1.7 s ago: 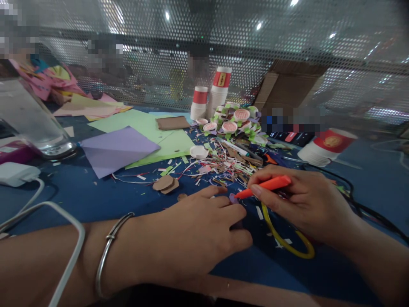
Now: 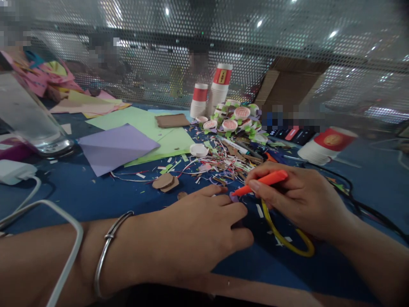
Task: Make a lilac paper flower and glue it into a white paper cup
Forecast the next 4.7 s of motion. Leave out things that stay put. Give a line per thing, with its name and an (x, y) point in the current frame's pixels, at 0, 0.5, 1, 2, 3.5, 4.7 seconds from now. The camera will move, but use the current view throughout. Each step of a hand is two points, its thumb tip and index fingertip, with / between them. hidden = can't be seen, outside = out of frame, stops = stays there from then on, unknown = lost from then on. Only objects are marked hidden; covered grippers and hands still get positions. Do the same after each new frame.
orange marker pen: (261, 182) (261, 182) (265, 180) (264, 181) (275, 180) (255, 182)
left hand: (238, 259)/(240, 243) (235, 256)/(239, 242) (236, 255)/(238, 243) (233, 252)/(238, 244) (228, 219)/(228, 224) (227, 224)/(216, 232)
right hand: (251, 183)/(249, 187) (250, 183)/(248, 187) (253, 179)/(254, 188) (253, 179)/(253, 186) (261, 181)/(259, 187) (244, 183)/(241, 185)

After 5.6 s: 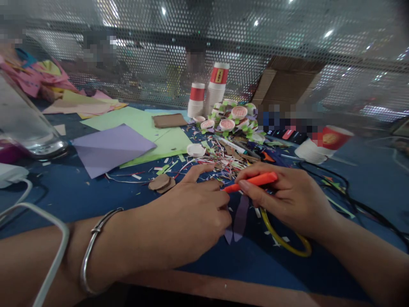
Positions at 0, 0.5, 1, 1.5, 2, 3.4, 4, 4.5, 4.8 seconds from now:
orange marker pen: (251, 182) (253, 183) (252, 184) (253, 183) (252, 180) (252, 179) (269, 169) (261, 178) (256, 179)
left hand: (223, 224)/(213, 233) (222, 225)/(213, 233) (221, 225)/(213, 233) (222, 226)/(214, 232) (222, 224)/(216, 230) (223, 223)/(215, 231) (229, 212)/(225, 216) (221, 229)/(212, 234) (222, 239)/(219, 232)
right hand: (240, 182)/(238, 186) (243, 184)/(240, 187) (243, 184)/(240, 188) (241, 183)/(240, 188) (242, 179)/(241, 187) (242, 177)/(241, 185) (256, 167)/(254, 169) (249, 176)/(248, 183) (247, 178)/(244, 184)

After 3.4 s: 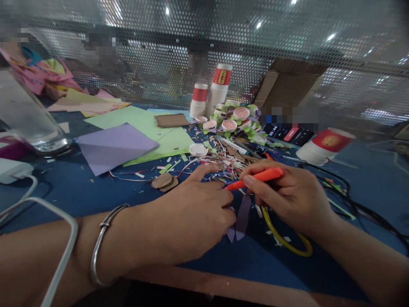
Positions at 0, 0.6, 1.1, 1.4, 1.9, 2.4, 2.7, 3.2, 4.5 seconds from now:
orange marker pen: (255, 179) (272, 169) (265, 178) (260, 179) (254, 178) (253, 179) (252, 178) (268, 167) (263, 159)
left hand: (226, 221)/(218, 230) (232, 211)/(228, 215) (223, 228)/(214, 233) (225, 238)/(222, 231) (225, 235)/(221, 228) (225, 235)/(219, 230) (227, 234)/(220, 230) (227, 214)/(228, 214) (212, 190)/(215, 189)
right hand: (245, 176)/(244, 184) (260, 167)/(257, 169) (252, 176)/(251, 182) (250, 178)/(247, 184) (247, 177)/(245, 184) (245, 176)/(246, 187) (244, 176)/(244, 185) (256, 164)/(254, 169) (253, 164)/(247, 155)

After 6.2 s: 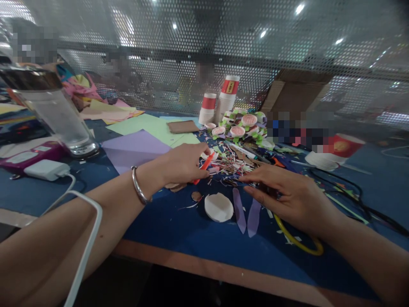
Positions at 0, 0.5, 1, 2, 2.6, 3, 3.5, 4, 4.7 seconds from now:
white paper cup bottom: (219, 207) (219, 207) (219, 207) (234, 182) (236, 177) (241, 173) (242, 176) (191, 107) (220, 191)
left hand: (211, 174)/(208, 157) (216, 175)/(210, 163) (233, 189)/(218, 180) (230, 172)/(226, 174) (232, 166)/(231, 169) (244, 159)/(232, 163) (253, 166)/(247, 167) (191, 98)/(192, 101) (228, 180)/(229, 183)
right hand: (248, 189)/(240, 182) (249, 189)/(242, 183) (252, 188)/(243, 183) (253, 177)/(245, 173) (245, 169)/(242, 178) (246, 160)/(248, 173) (247, 162)/(248, 175) (252, 159)/(252, 166) (227, 152)/(231, 159)

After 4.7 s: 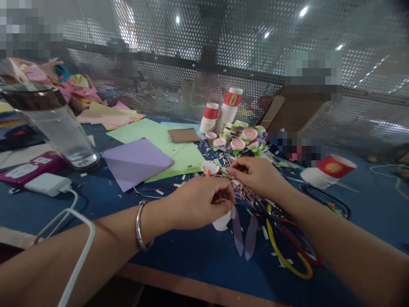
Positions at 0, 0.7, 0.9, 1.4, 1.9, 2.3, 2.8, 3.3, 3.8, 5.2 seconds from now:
orange marker pen: (208, 174) (208, 174) (213, 175) (211, 180) (214, 180) (208, 184) (210, 199) hidden hidden (201, 186)
small dark thread snips: hidden hidden hidden hidden hidden hidden hidden hidden (287, 188) (250, 195)
left hand: (229, 206)/(229, 208) (223, 188)/(218, 195) (221, 183)/(206, 181) (210, 183)/(201, 185) (207, 194)/(205, 201) (201, 184)/(199, 190) (222, 200)/(219, 203) (223, 195)/(221, 200) (246, 229)/(230, 207) (239, 236)/(231, 216)
right hand: (228, 170)/(231, 176) (228, 158)/(229, 163) (229, 160)/(231, 165) (226, 170)/(232, 178) (256, 212)/(259, 220) (269, 224)/(268, 226) (280, 235)/(274, 231) (283, 212)/(280, 212) (281, 195)/(285, 200) (243, 206)/(241, 203)

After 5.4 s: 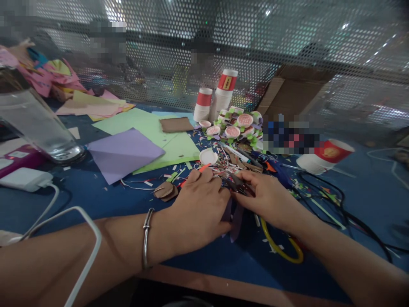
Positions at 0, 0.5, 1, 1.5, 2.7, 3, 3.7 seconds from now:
lilac paper strip: (227, 211) (228, 208) (228, 176) (223, 164) (224, 165) (232, 169) (236, 180)
small dark thread snips: (239, 182) (239, 177) (270, 164) (259, 172) (244, 171) (246, 179) hidden
left hand: (230, 224)/(220, 206) (234, 224)/(225, 201) (231, 176)/(223, 181) (225, 168)/(220, 169) (231, 164)/(222, 168) (231, 184)/(223, 172) (235, 193)/(222, 177)
right hand: (233, 192)/(231, 190) (233, 190)/(229, 184) (250, 164)/(252, 171) (245, 173)/(235, 177) (246, 174)/(240, 193) (242, 180)/(238, 200) (239, 185)/(246, 208)

